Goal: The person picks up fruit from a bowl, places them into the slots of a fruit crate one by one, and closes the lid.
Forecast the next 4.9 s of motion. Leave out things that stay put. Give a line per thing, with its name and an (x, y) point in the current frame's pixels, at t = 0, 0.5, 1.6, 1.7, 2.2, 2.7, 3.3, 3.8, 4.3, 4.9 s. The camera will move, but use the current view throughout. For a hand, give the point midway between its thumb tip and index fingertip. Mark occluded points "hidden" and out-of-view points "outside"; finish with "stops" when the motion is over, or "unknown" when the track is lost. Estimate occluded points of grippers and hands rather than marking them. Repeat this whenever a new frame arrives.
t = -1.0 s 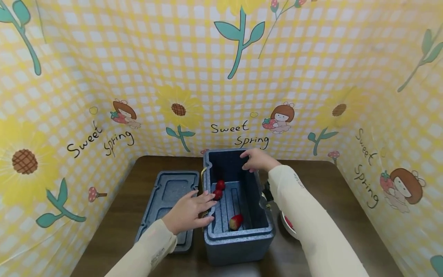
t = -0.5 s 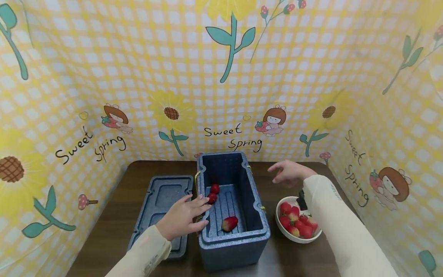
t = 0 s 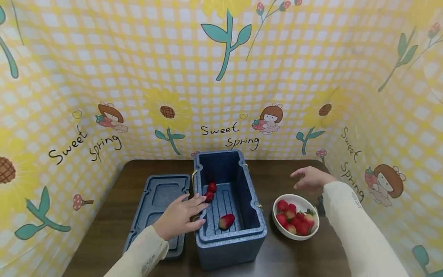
round red strawberry: (282, 220) (282, 220) (281, 217) (280, 217) (280, 214) (282, 205) (277, 190) (269, 178) (261, 169) (247, 163)
right hand: (284, 183) (287, 202) (272, 217) (270, 217) (269, 215) (272, 206) (267, 191) (259, 177) (251, 169) (238, 164)

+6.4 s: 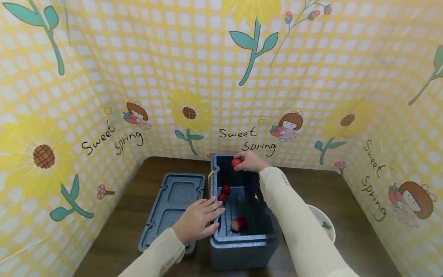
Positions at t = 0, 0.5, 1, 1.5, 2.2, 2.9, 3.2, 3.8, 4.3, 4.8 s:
round red strawberry: (236, 163) (233, 169) (233, 176) (233, 180) (234, 179) (238, 202) stops
right hand: (227, 164) (224, 169) (224, 176) (225, 180) (226, 177) (265, 165) (293, 184) (304, 216) (292, 224) (284, 223)

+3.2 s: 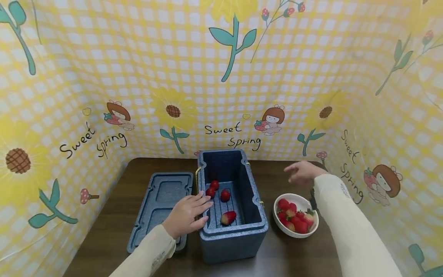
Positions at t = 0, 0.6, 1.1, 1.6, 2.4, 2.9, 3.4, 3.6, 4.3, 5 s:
small red strawberry: (282, 215) (282, 215) (282, 215) (281, 213) (282, 205) (283, 191) (277, 170) (272, 163) (244, 153) (229, 151)
right hand: (277, 175) (289, 205) (278, 214) (271, 213) (270, 208) (272, 192) (266, 170) (262, 163) (235, 153) (220, 150)

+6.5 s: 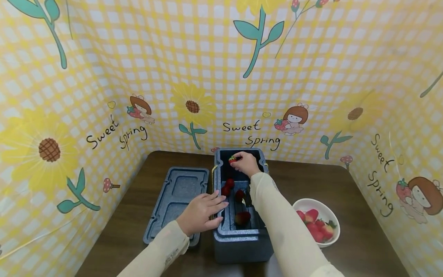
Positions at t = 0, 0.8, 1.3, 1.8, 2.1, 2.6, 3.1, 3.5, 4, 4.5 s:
small red strawberry: (233, 161) (235, 168) (237, 182) (240, 196) stops
large strawberry with a yellowish top: (306, 230) (306, 230) (306, 230) (306, 230) (306, 230) (306, 230) (306, 230) (306, 230) (303, 225) (301, 218)
right hand: (224, 161) (226, 167) (226, 162) (253, 151) (278, 158) (299, 185) (295, 214) (292, 223) (287, 221) (288, 216)

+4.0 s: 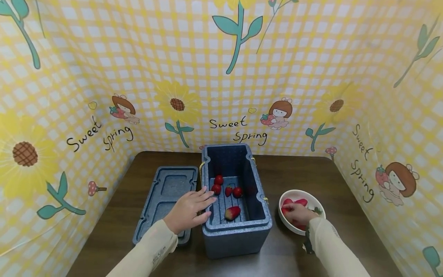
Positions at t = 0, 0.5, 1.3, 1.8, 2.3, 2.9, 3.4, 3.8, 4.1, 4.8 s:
large strawberry with a yellowish top: (289, 215) (287, 209) (282, 181) (265, 160) (251, 147) (238, 144) (234, 144) (228, 146) (223, 146) (220, 154)
right hand: (275, 213) (275, 208) (273, 176) (258, 157) (245, 145) (232, 143) (228, 144) (222, 145) (216, 145) (213, 153)

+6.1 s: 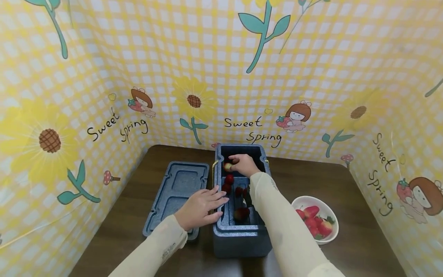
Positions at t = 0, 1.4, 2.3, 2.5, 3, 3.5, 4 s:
large strawberry with a yellowish top: (228, 167) (231, 183) stops
long red strawberry: (311, 212) (311, 212) (311, 212) (308, 208) (299, 208) (299, 207) (309, 194)
right hand: (223, 162) (313, 201) (302, 206) (295, 207) (288, 205) (288, 205) (296, 190)

